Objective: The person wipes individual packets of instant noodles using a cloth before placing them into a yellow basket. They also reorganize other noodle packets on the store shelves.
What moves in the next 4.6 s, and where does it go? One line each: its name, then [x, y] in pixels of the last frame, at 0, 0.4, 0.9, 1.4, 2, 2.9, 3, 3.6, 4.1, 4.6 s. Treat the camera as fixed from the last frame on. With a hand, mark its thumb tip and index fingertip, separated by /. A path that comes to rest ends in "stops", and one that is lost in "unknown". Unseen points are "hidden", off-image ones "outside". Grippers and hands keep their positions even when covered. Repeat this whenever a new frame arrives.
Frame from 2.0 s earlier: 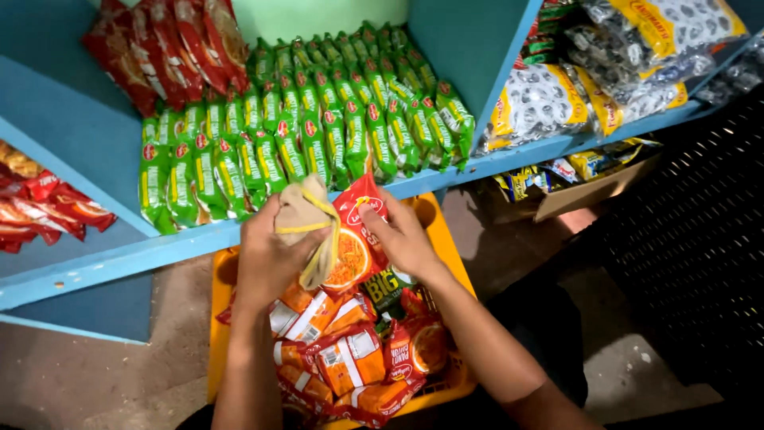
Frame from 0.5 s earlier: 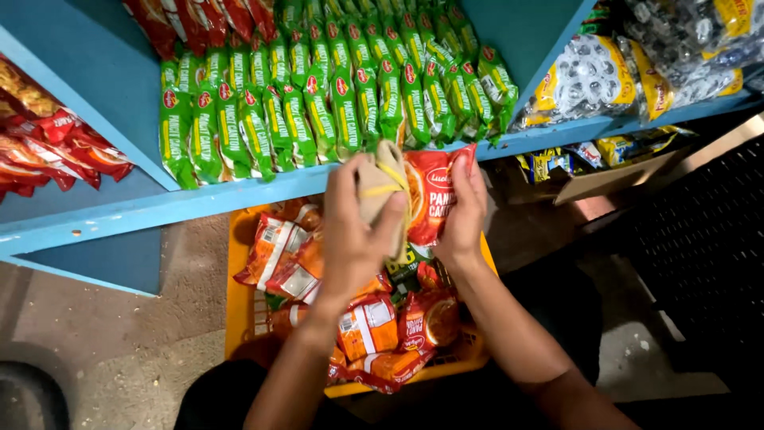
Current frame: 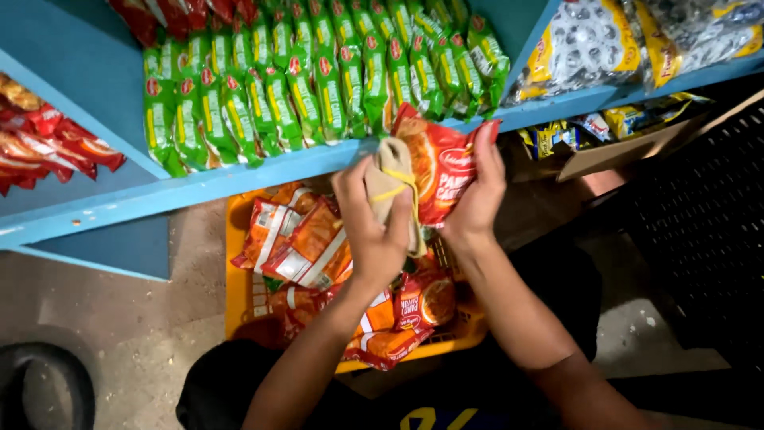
beige cloth with yellow trim: [393, 182] [373, 164] [386, 177] [305, 176] [421, 192] [414, 235] [429, 240] [426, 230] [378, 210] [425, 191]
red and orange instant noodle packet: [439, 167] [436, 165] [431, 133] [452, 144] [432, 126] [427, 187] [423, 191] [445, 222] [437, 234] [457, 189]
left hand: [402, 191]/[367, 159] [373, 175]/[338, 148] [414, 196]/[370, 154] [304, 184]/[258, 160] [436, 206]/[394, 137] [429, 240]/[384, 211] [447, 249]/[403, 212] [455, 230]/[404, 202] [384, 209]/[354, 197] [449, 198]/[408, 179]
right hand: [491, 127]/[465, 110] [483, 126]/[460, 115] [466, 118]/[449, 122] [527, 113]/[502, 114] [470, 118]/[450, 143] [465, 179]/[451, 201] [461, 186]/[448, 206] [470, 183]/[436, 192] [463, 202]/[438, 202] [455, 186]/[441, 200]

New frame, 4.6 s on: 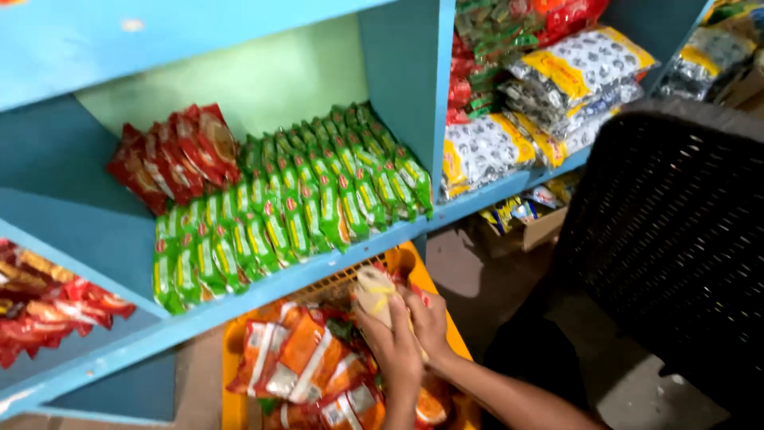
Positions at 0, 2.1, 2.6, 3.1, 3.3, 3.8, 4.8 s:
beige cloth with yellow trim: [377, 299] hidden hidden [283, 328] [290, 336] [300, 319] [380, 288]
red and orange instant noodle packet: [406, 290] [374, 310] [368, 309] [353, 328] [346, 339] [336, 355] [412, 249]
right hand: [403, 288]/[395, 302] [388, 305]/[394, 335] [402, 264]/[395, 280] [375, 301]/[389, 296] [367, 343]/[366, 325] [341, 393]/[331, 333] [414, 252]/[390, 252]

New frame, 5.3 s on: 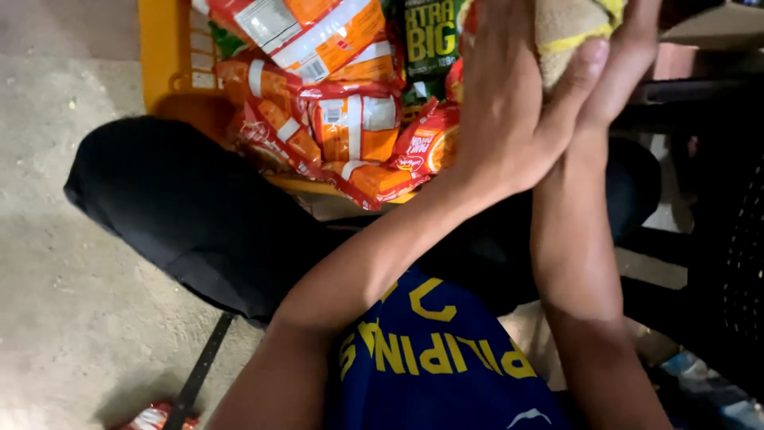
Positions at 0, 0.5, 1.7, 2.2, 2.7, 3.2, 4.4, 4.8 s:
beige cloth with yellow trim: [571, 33] [518, 48] [492, 12] [552, 65] outside outside outside outside
red and orange instant noodle packet: [598, 33] [532, 84] outside outside [504, 7] [496, 19] [521, 50] [534, 46]
left hand: [597, 53]/outside [509, 11]/[484, 31] [518, 43]/outside [565, 99]/[554, 38] outside outside outside outside
right hand: outside [617, 27]/[572, 10] outside outside [548, 10]/[497, 34] [515, 30]/[474, 17] [601, 8]/[531, 10] outside

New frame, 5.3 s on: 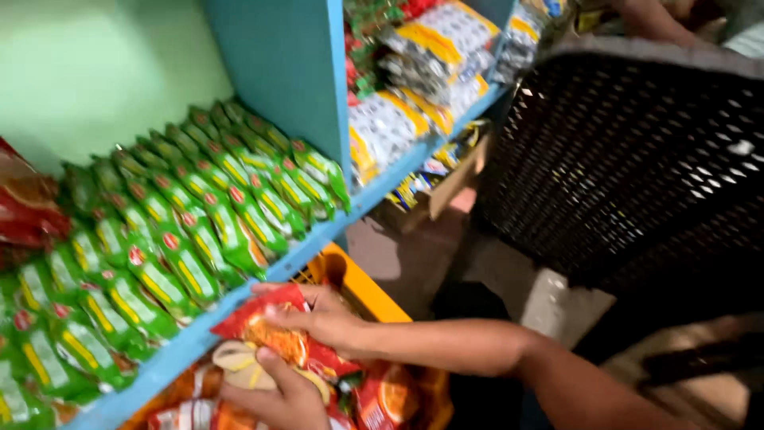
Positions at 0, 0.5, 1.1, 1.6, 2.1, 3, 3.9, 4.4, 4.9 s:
beige cloth with yellow trim: [253, 368] [287, 307] [275, 303] [279, 305] [283, 307] [270, 303] [248, 316] [266, 319] [303, 340]
red and orange instant noodle packet: [281, 331] [282, 277] [307, 310] [313, 344] [307, 303] [310, 307] hidden hidden [311, 340]
left hand: [264, 350]/[229, 363] [309, 301]/[265, 296] [288, 302]/[246, 288] unknown
right hand: [269, 310]/[254, 303] [299, 265]/[264, 274] [288, 308]/[277, 326] [292, 317]/[270, 325] [292, 304]/[265, 328] [301, 303]/[270, 328] [307, 322]/[253, 289] [317, 325]/[269, 270] [312, 345]/[265, 320]

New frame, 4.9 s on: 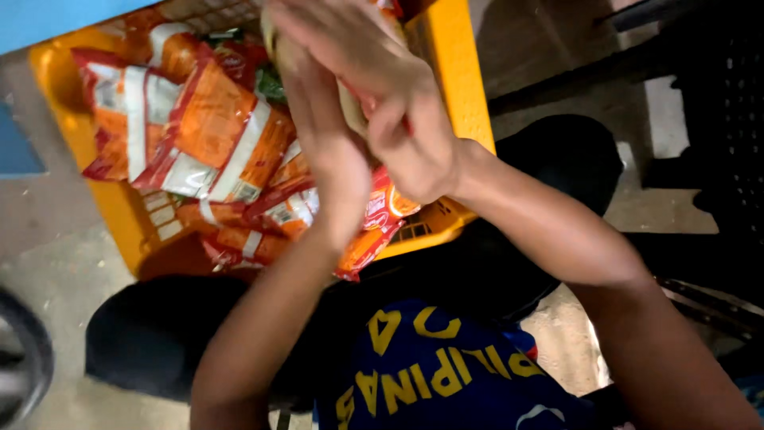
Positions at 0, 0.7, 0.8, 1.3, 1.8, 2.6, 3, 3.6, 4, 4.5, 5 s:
beige cloth with yellow trim: [340, 96] [203, 33] [202, 46] [344, 24] [307, 1] [380, 40] outside outside outside outside [410, 42]
red and orange instant noodle packet: [376, 102] [332, 8] [320, 12] outside [341, 14] [344, 1] [378, 24] [373, 15] outside outside outside
left hand: [310, 73]/[306, 33] [245, 39]/[216, 12] [233, 43]/[216, 20] [405, 66]/outside [329, 58]/outside [412, 102]/outside [399, 44]/outside outside [423, 55]/outside outside [445, 87]/outside
right hand: [382, 110]/[307, 11] outside [366, 25]/outside outside [367, 43]/[332, 7] [399, 8]/[346, 1] outside outside outside outside outside

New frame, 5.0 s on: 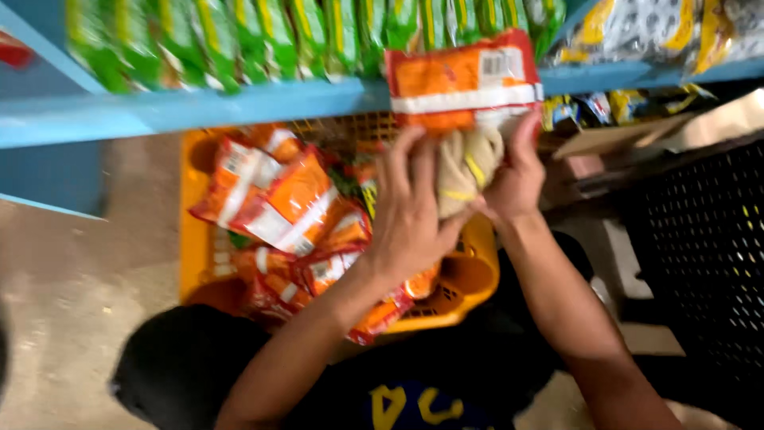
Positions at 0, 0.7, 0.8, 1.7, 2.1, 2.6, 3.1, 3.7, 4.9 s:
beige cloth with yellow trim: [463, 167] [434, 140] [432, 139] [346, 79] [403, 112] [389, 112] [366, 84] [420, 76] [383, 79]
red and orange instant noodle packet: [463, 90] [427, 112] [427, 111] [405, 129] [466, 133] [453, 147] [440, 133] [462, 107] [437, 147]
left hand: [483, 198]/[434, 134] [453, 174]/[404, 120] [445, 162]/[391, 110] [364, 102]/[338, 62] [427, 137]/[370, 92] [409, 132]/[351, 91] [374, 96]/[329, 53] [423, 116]/[363, 38] [409, 114]/[363, 47]
right hand: [537, 111]/[482, 89] [466, 145]/[425, 133] [464, 139]/[425, 123] [454, 100]/[392, 101] [485, 110]/[461, 117] [465, 120]/[447, 132] [477, 100]/[450, 115] [517, 90]/[466, 71] [497, 132]/[439, 114]

